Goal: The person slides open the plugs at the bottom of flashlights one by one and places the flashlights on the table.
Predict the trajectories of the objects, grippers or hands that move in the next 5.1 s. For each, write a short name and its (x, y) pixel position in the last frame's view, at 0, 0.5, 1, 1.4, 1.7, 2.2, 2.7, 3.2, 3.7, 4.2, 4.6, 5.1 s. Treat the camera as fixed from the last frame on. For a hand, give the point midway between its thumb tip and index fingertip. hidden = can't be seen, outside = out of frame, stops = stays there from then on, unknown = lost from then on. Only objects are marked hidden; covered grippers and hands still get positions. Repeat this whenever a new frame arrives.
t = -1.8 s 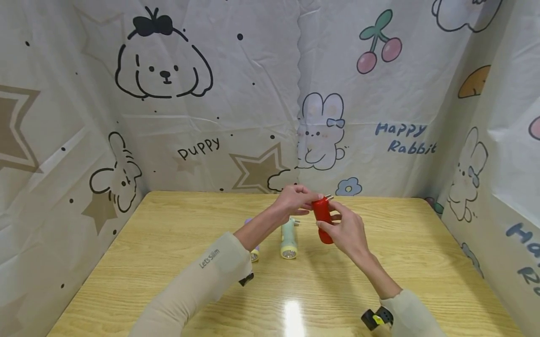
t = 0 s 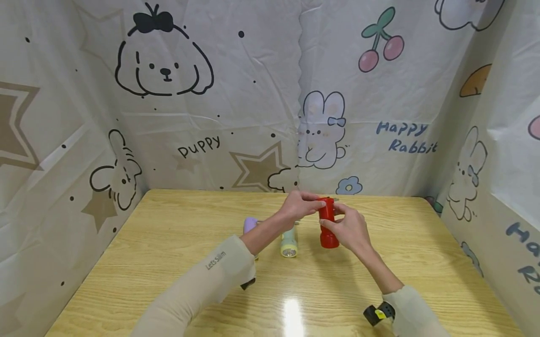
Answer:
red flashlight: (327, 223) (327, 224) (329, 226) (329, 227) (330, 229) (332, 230) (332, 231) (333, 233) stops
left hand: (316, 201) (316, 202) (317, 204) (317, 206) (318, 207) (318, 209) (319, 212) (319, 215) (319, 218) stops
right hand: (318, 211) (318, 213) (319, 215) (319, 216) (320, 218) (321, 219) (322, 222) (322, 223) (322, 225) stops

